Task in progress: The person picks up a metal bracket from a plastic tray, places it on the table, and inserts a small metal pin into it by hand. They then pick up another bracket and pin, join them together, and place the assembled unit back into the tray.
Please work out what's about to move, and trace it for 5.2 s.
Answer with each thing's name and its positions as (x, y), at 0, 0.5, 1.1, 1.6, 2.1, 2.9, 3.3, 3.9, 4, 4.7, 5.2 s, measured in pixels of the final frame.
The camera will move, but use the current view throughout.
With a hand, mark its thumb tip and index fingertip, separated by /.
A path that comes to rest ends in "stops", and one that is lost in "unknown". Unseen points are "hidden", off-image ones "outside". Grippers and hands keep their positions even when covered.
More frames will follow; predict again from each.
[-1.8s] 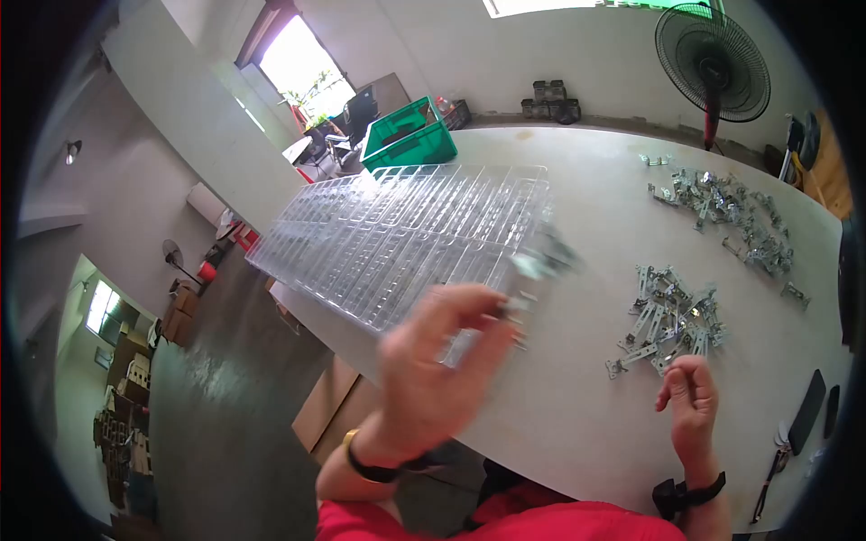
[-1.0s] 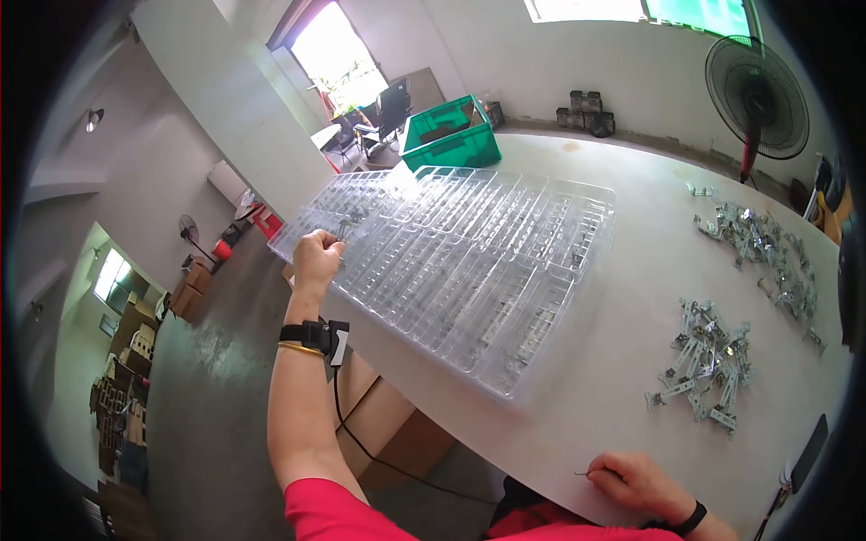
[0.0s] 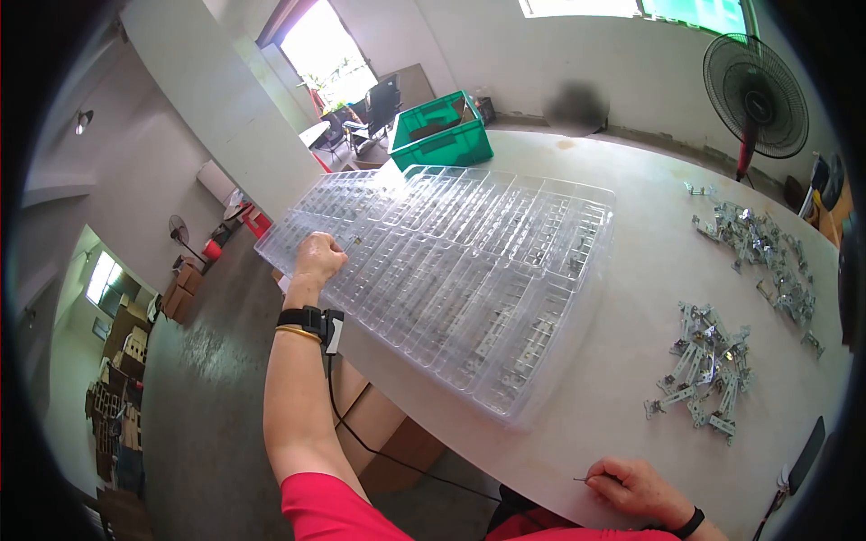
silver metal bracket: (671, 399) (671, 399) (671, 399) (671, 399) (671, 399) (683, 392) (712, 385) (691, 379) (688, 380) (690, 386) (699, 391)
thin metal pin: (580, 479) (579, 479) (581, 482) (593, 501) (610, 507) (611, 503) (614, 502) (610, 495) (616, 492) (731, 391) (727, 394)
left hand: (342, 256)/(336, 253) (344, 263)/(338, 259) (333, 231)/(330, 232) (662, 473)/(672, 458) (682, 405)/(686, 390) (684, 401)/(681, 392) (718, 390)/(713, 385) (700, 359)/(709, 374) (698, 359)/(708, 374) (703, 371)/(702, 391) (706, 379)/(703, 396)
right hand: (595, 482)/(593, 482) (593, 483)/(591, 483) (597, 484)/(594, 482) (603, 503)/(606, 500) (622, 508)/(619, 507) (624, 505)/(620, 506) (627, 504)/(621, 507) (622, 501)/(619, 502) (629, 497)/(625, 498) (734, 406)/(729, 407) (730, 405)/(725, 409)

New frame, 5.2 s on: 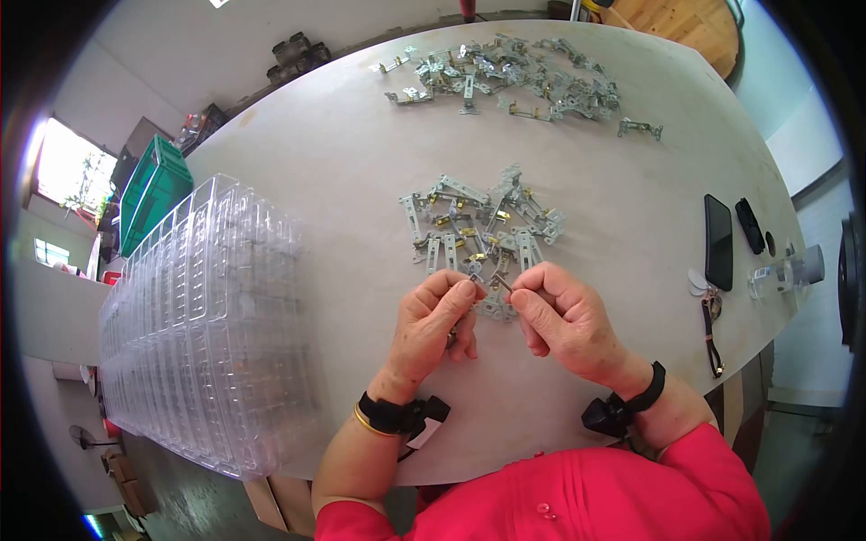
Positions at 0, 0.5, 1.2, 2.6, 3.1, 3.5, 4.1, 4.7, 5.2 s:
silver metal bracket: (475, 289) (482, 290) (490, 293) (474, 290) (474, 291) (474, 291) (490, 293) (505, 312) (515, 318)
thin metal pin: (505, 284) (506, 283) (505, 288) (510, 285) (511, 285) (512, 286) (515, 286) (537, 316) hidden
left hand: (464, 280)/(480, 297) (470, 286)/(479, 295) (485, 298)/(485, 305) (458, 281)/(480, 295) (461, 283)/(478, 297) (459, 285)/(477, 299) (478, 297)/(491, 310) (489, 307)/(495, 320) (504, 323)/(506, 333)
right hand: (520, 296)/(518, 302) (521, 295)/(519, 286) (516, 296)/(511, 296) (524, 294)/(525, 301) (524, 293)/(524, 280) (524, 289)/(515, 280) (531, 284)/(511, 276) (532, 286)/(522, 308) (533, 287)/(537, 308)

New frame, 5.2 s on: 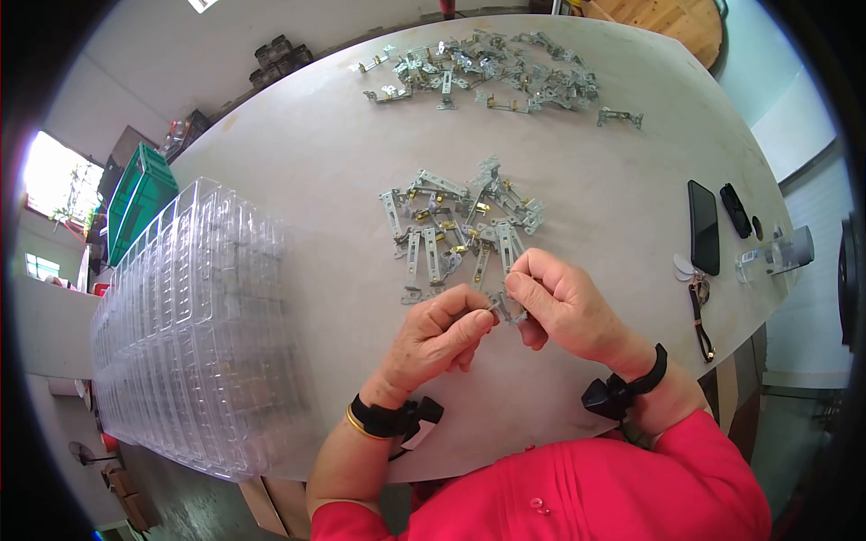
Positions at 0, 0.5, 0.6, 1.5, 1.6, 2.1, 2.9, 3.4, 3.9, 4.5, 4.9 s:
silver metal bracket: (497, 308) (507, 331) (506, 327) (473, 265) (466, 262) (437, 272) (462, 278) (470, 283) (475, 289) (488, 303) (453, 282)
thin metal pin: hidden hidden hidden (532, 265) (531, 268) (514, 274) (485, 283) (487, 280) (488, 286) (533, 241) (492, 276)
left hand: (486, 313)/(489, 324) (497, 325)/(493, 335) (496, 324)/(495, 335) (410, 274)/(455, 254) (428, 283)/(451, 245) (408, 266)/(441, 259) (450, 281)/(462, 293) (465, 290)/(466, 299) (474, 298)/(470, 302) (484, 309)/(482, 314) (437, 275)/(453, 296)
right hand: (513, 276)/(518, 297) (521, 267)/(526, 282) (534, 252)/(535, 266) (538, 250)/(526, 254) (539, 245)/(524, 252) (506, 275)/(499, 288) (504, 299)/(500, 299) (504, 295)/(507, 290) (502, 293)/(497, 288) (534, 258)/(533, 261) (510, 284)/(509, 291)

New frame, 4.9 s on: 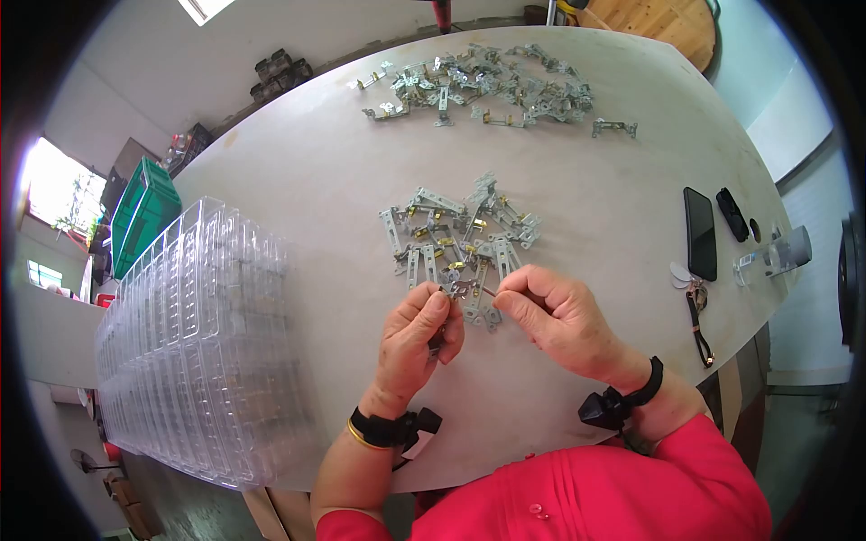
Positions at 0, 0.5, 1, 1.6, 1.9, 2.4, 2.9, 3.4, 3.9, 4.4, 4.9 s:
silver metal bracket: (451, 298) (457, 301) (471, 306) (499, 327) (475, 302) (480, 311) (494, 300) (475, 282) (479, 297) (484, 300) (472, 300)
thin metal pin: (489, 292) (489, 293) (489, 297) (515, 281) (529, 273) (502, 275) (518, 260) (492, 288) (491, 302) stops
left hand: (435, 292)/(451, 312) (447, 301)/(459, 317) (465, 311)/(473, 325) (496, 336)/(490, 339) (476, 316)/(466, 316) (490, 322)/(475, 303) (477, 317)/(488, 317) (472, 310)/(465, 294) (482, 316)/(468, 298) (482, 317)/(471, 299) (474, 311)/(464, 297)
right hand: (505, 299)/(505, 306) (503, 301)/(506, 310) (506, 291)/(496, 300) (519, 275)/(518, 286) (520, 276)/(515, 281) (508, 289)/(504, 292) (524, 272)/(517, 272) (509, 300)/(511, 301) (504, 310)/(510, 309) (504, 311)/(508, 312) (503, 312)/(507, 317)

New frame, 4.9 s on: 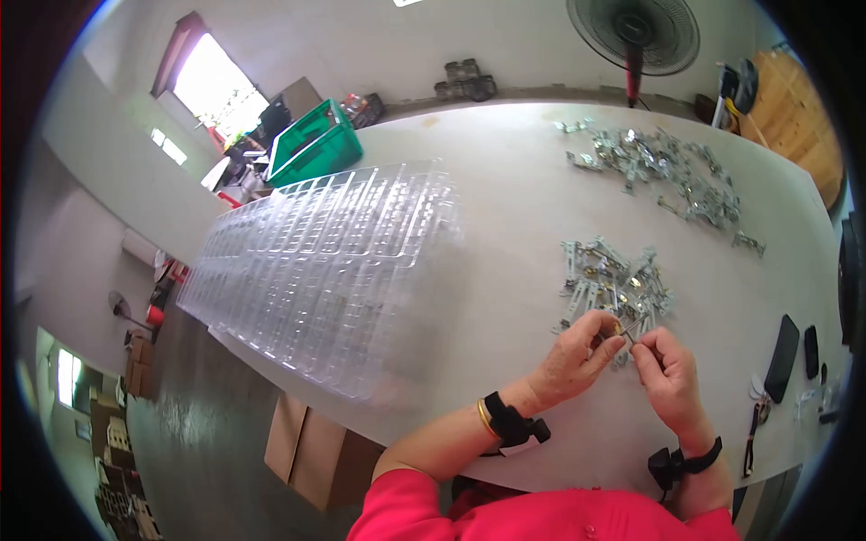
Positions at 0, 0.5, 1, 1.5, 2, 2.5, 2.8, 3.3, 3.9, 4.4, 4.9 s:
silver metal bracket: (620, 333) (633, 335) (637, 341) (635, 345) (515, 350) (224, 284) (227, 213) (246, 213) (270, 210) hidden hidden
thin metal pin: (631, 339) hidden hidden hidden hidden (550, 427) (551, 426) (550, 424) stops
left hand: (619, 341)/(614, 328) (623, 346)/(622, 341) (630, 350)/(626, 336) (623, 354)/(622, 341) (498, 383)/(490, 353) (226, 300)/(226, 289) (223, 216)/(220, 216) (242, 221)/(241, 222) (257, 226)/(257, 223) (266, 227)/(263, 229) (265, 227)/(265, 226)
right hand: (638, 349)/(639, 355) (655, 337)/(648, 337) (657, 337)/(651, 335) (652, 339)/(647, 335) (583, 410)/(579, 412) (560, 431)/(558, 431) (562, 430)/(559, 430) (558, 431)/(556, 431) (559, 424)/(555, 427) stops

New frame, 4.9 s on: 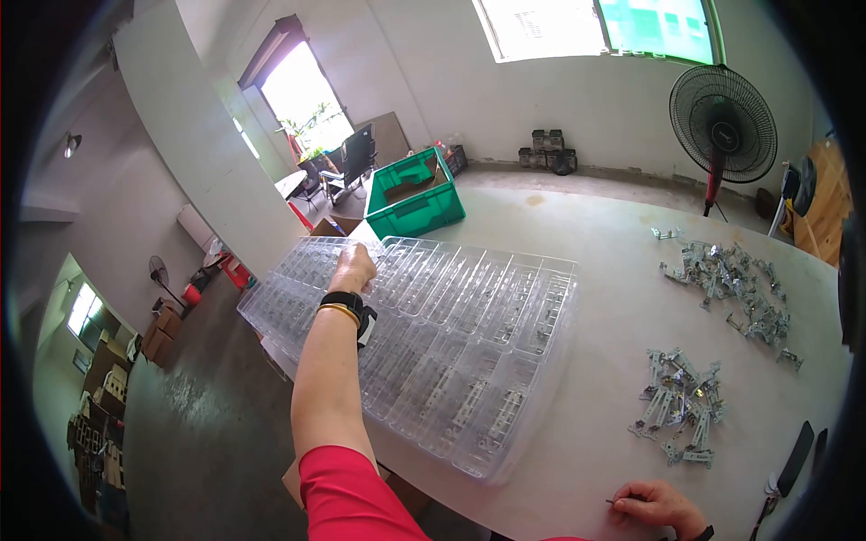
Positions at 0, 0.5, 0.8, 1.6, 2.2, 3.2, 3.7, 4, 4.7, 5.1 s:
thin metal pin: (610, 500) (610, 500) (610, 499) (615, 495) (617, 493) (617, 491) (617, 484) stops
left hand: (365, 270)/(364, 268) (365, 268)/(367, 265) (365, 272)/(367, 270) (269, 327)/(273, 326) (249, 334)/(249, 334) (241, 297)/(246, 308) (250, 281)/(255, 299) (249, 280)/(248, 296) (254, 273)/(254, 293) (258, 279)/(253, 290)
right hand: (618, 505)/(613, 507) (619, 504)/(614, 507) (618, 504)/(613, 507) (621, 497)/(617, 502) (622, 495)/(617, 498) (622, 492)/(619, 498) (622, 487)/(619, 493) stops

